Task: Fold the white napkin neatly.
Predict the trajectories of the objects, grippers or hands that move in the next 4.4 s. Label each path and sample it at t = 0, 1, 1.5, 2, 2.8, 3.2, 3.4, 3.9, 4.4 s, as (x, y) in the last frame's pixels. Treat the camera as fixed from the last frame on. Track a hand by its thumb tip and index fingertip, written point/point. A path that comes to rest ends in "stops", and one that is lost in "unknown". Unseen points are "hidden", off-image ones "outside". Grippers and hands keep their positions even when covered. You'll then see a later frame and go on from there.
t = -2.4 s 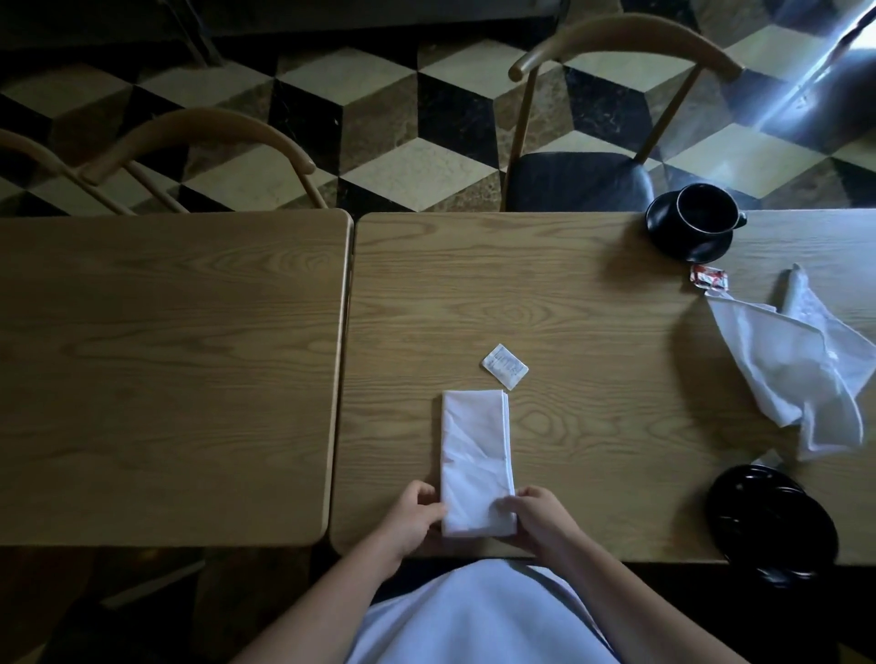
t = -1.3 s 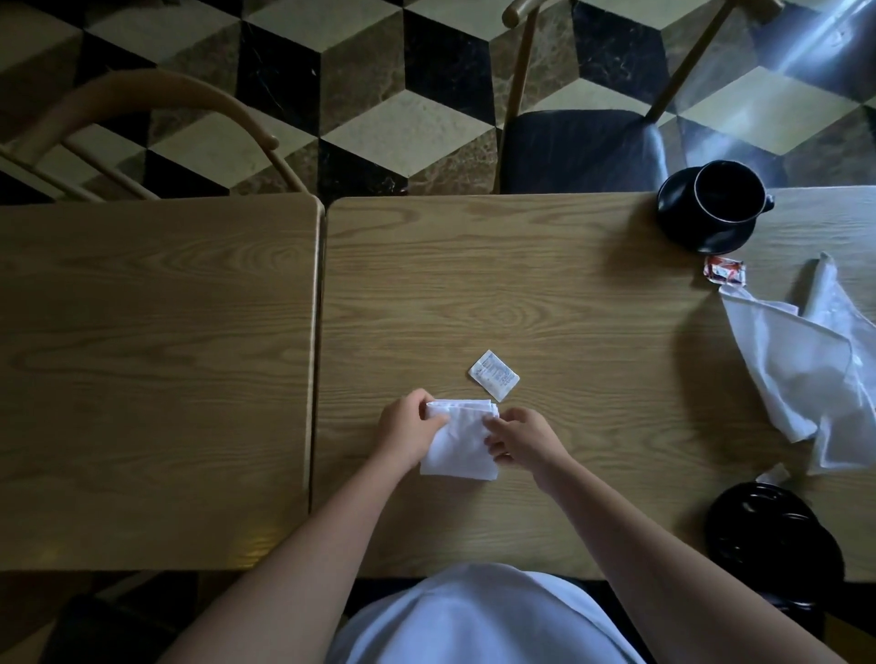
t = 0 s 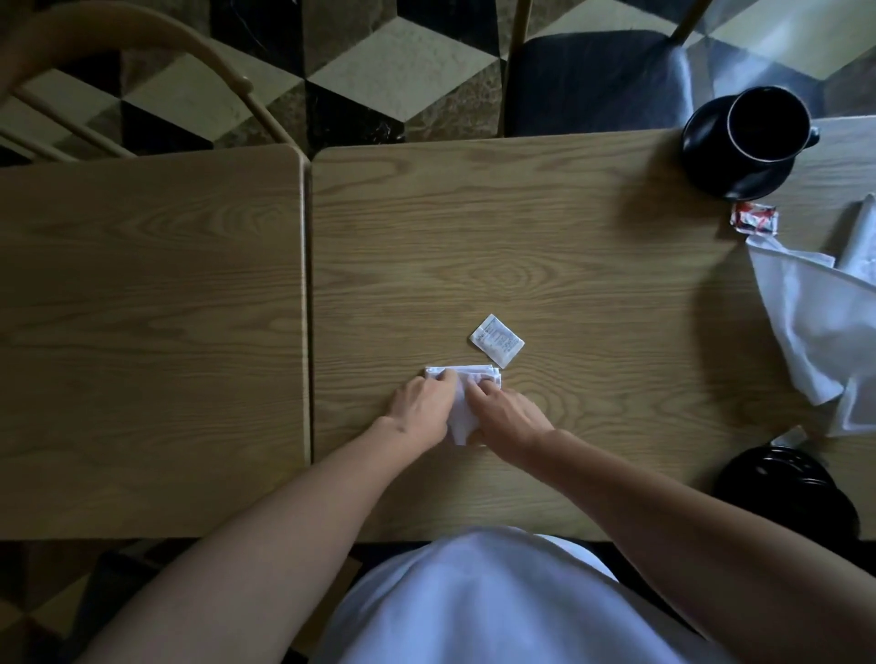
white cloth napkin: (463, 404) (568, 478) (626, 545) (641, 501) (634, 485) stops
white cloth napkin: (824, 322) (824, 322) (824, 322) (824, 322) (824, 322) (824, 322) (842, 308) (821, 321) (872, 294)
left hand: (438, 417)/(443, 387) (538, 490)/(544, 458) (584, 517)/(577, 491) (617, 482)/(603, 481) (659, 399)/(650, 393) (871, 293)/(841, 329) outside/(845, 322) (867, 308)/(839, 319) outside
right hand: (472, 431)/(470, 389) (592, 476)/(575, 466) (661, 561)/(660, 545) (697, 491)/(692, 501) (704, 425)/(714, 437) (852, 374)/outside (831, 374)/(846, 337) (815, 377)/(780, 378) outside

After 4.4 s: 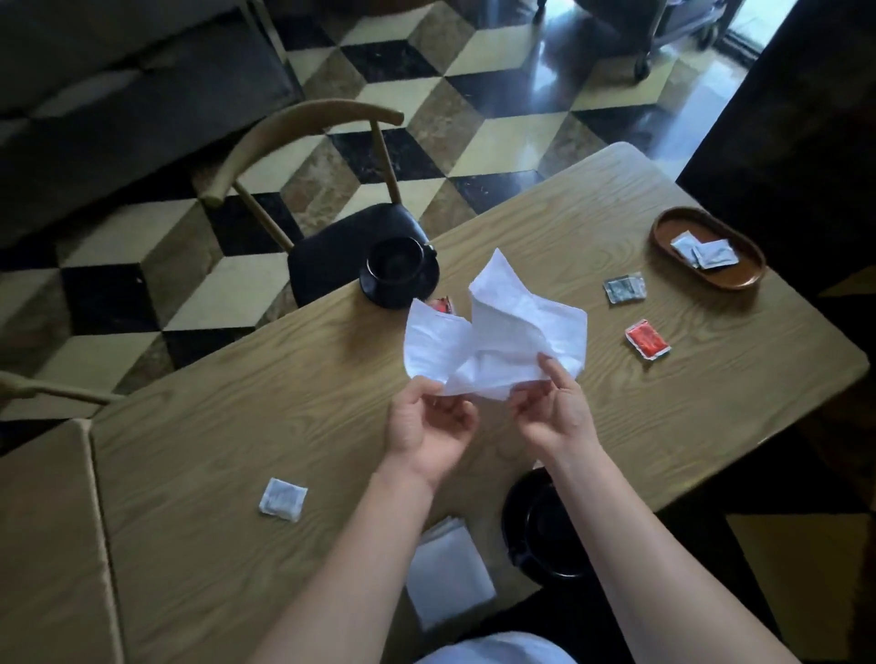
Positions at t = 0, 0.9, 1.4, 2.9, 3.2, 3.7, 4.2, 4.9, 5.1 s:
white cloth napkin: (495, 335) (114, 472) (234, 535) (244, 484) (68, 366) (171, 446) (262, 499) (226, 487) (235, 475)
left hand: (452, 392)/(450, 381) outside outside (152, 520)/(153, 522) outside (64, 580)/(53, 578) outside (57, 613)/(63, 613) (56, 547)/(53, 548)
right hand: (530, 359)/(536, 368) (70, 369)/(87, 394) (346, 544)/(345, 552) (270, 446)/(264, 454) (71, 279)/(73, 289) (229, 456)/(229, 459) (375, 561)/(378, 567) (333, 457)/(326, 456) (320, 416)/(316, 413)

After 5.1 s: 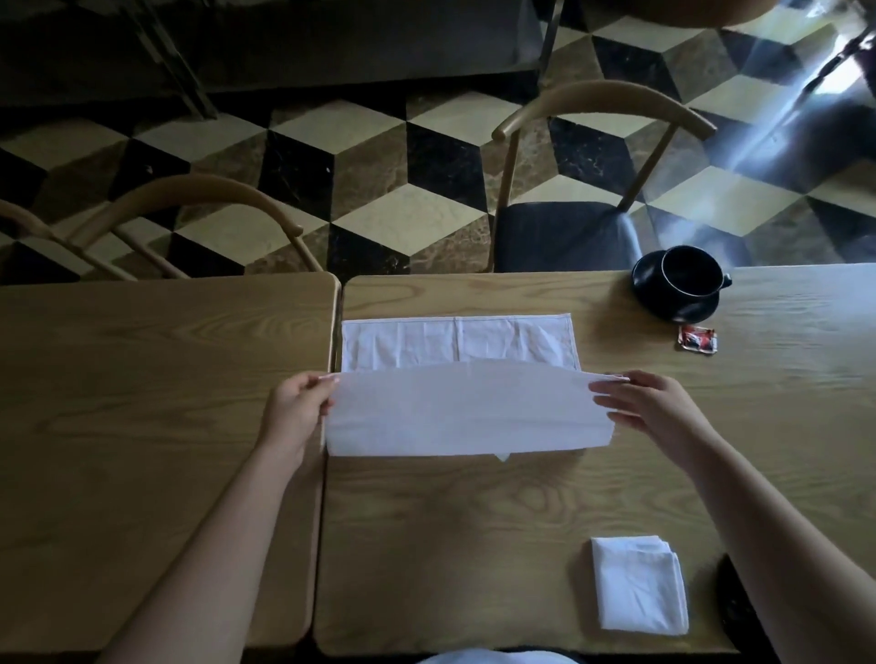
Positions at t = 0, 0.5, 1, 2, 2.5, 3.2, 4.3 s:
white cloth napkin: (463, 393) (462, 373) (463, 371) (461, 367) (462, 369) (461, 371) (465, 433)
left hand: (337, 381)/(337, 382) (352, 329)/(351, 329) (355, 319)/(349, 325) (455, 418)/(450, 420) (366, 418)/(362, 429) (570, 411)/(582, 424) (363, 424)/(378, 409)
right hand: (606, 387)/(597, 382) (569, 323)/(570, 336) (571, 316)/(574, 333) (473, 421)/(479, 425) (569, 432)/(572, 433) (518, 326)/(528, 307) (555, 400)/(577, 416)

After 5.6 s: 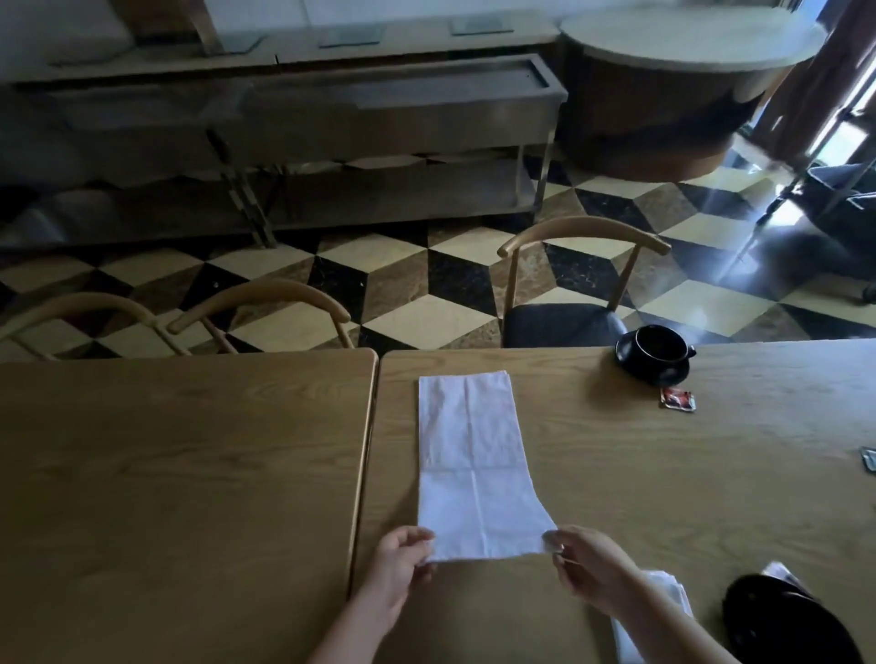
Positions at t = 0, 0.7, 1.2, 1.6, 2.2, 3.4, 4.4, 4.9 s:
white cloth napkin: (475, 468) (469, 435) (473, 427) (471, 434) (469, 424) (470, 420) (484, 518) (481, 511)
left hand: (431, 554)/(433, 544) (424, 463)/(425, 463) (422, 397)/(421, 395) (423, 394)/(419, 399) (460, 461)/(464, 460) (430, 442)/(428, 446) (421, 534)/(432, 541) (424, 505)/(424, 507)
right hand: (549, 552)/(556, 547) (530, 470)/(528, 471) (510, 390)/(515, 402) (508, 394)/(517, 403) (474, 467)/(468, 465) (518, 439)/(526, 450) (554, 547)/(547, 548) (538, 494)/(532, 496)

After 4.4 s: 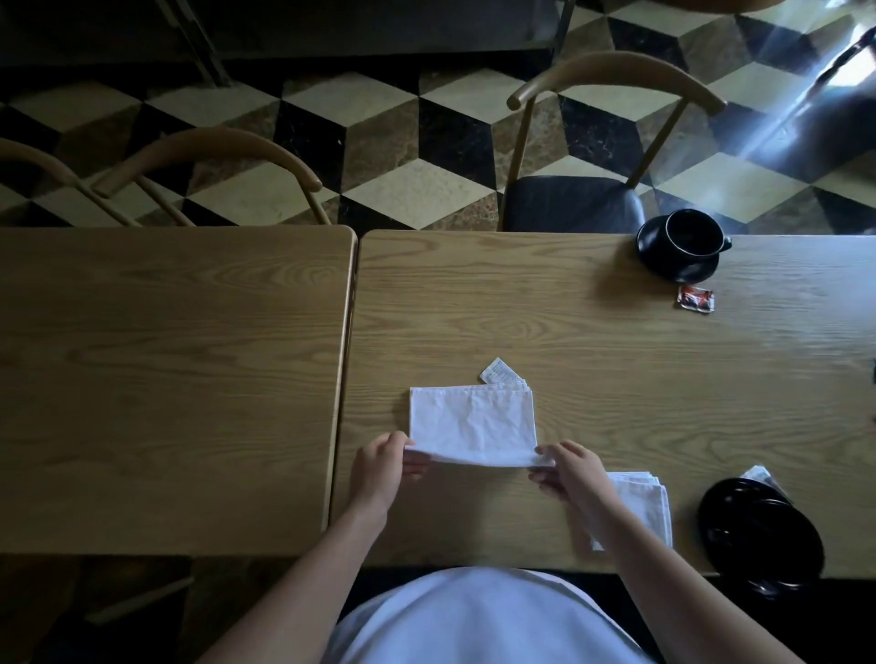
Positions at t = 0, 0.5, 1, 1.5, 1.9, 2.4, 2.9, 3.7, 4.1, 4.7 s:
white cloth napkin: (474, 426) (470, 416) (472, 413) (472, 406) (470, 417) (467, 417) (448, 378) (484, 423) (485, 404) (480, 400)
left hand: (405, 442)/(417, 447) (409, 409)/(409, 411) (415, 390)/(409, 388) (452, 433)/(452, 438) (416, 426)/(416, 437) (493, 439)/(501, 452) (477, 412)/(478, 397) (456, 444)/(457, 431) (450, 405)/(465, 406) (449, 382)/(445, 384)
right hand: (544, 455)/(537, 455) (532, 401)/(525, 403) (532, 388)/(533, 393) (462, 437)/(455, 441) (515, 427)/(511, 437) (490, 397)/(490, 377) (473, 389)/(483, 385) (509, 459)/(511, 462) (517, 387)/(516, 399) (502, 391)/(511, 382)

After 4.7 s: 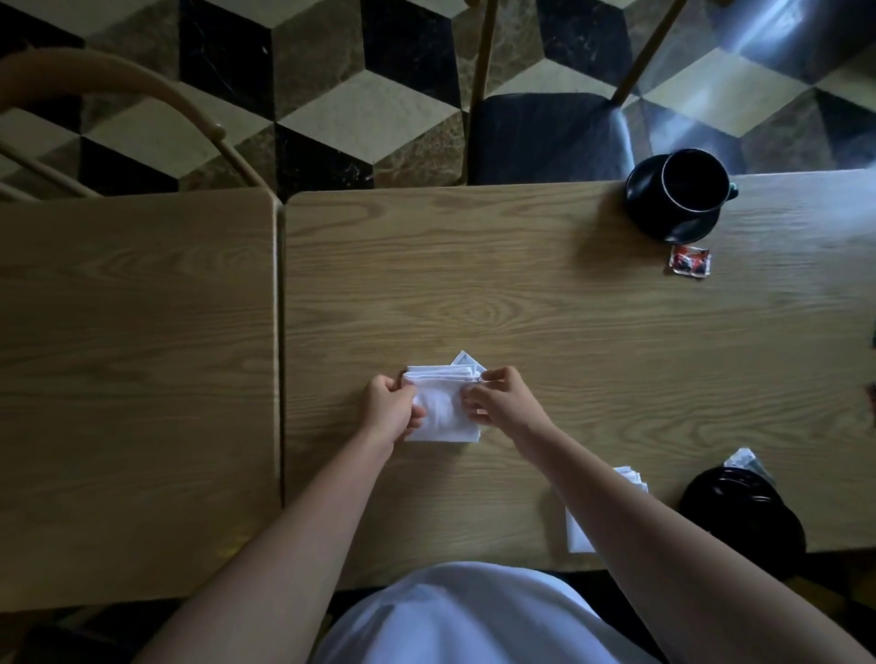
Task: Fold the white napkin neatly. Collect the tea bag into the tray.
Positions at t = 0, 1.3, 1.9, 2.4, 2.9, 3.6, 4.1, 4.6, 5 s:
white cloth napkin: (443, 405) (443, 405) (460, 440) (508, 495) (682, 508) (841, 331) (792, 221) (748, 214) (763, 212)
left hand: (408, 384)/(402, 389) (387, 419)/(384, 412) (436, 450)/(446, 425) (480, 444)/(482, 460) (655, 439)/(640, 478) (781, 355)/(780, 351) (762, 260)/(772, 257) (754, 252)/(746, 255) (607, 381)/(619, 377)
right hand: (469, 395)/(479, 380) (480, 421)/(487, 426) (482, 462)/(475, 460) (537, 476)/(508, 484) (762, 493)/(735, 516) (868, 320)/(873, 332) (809, 206)/(814, 213) (782, 206)/(790, 205) (647, 353)/(645, 347)

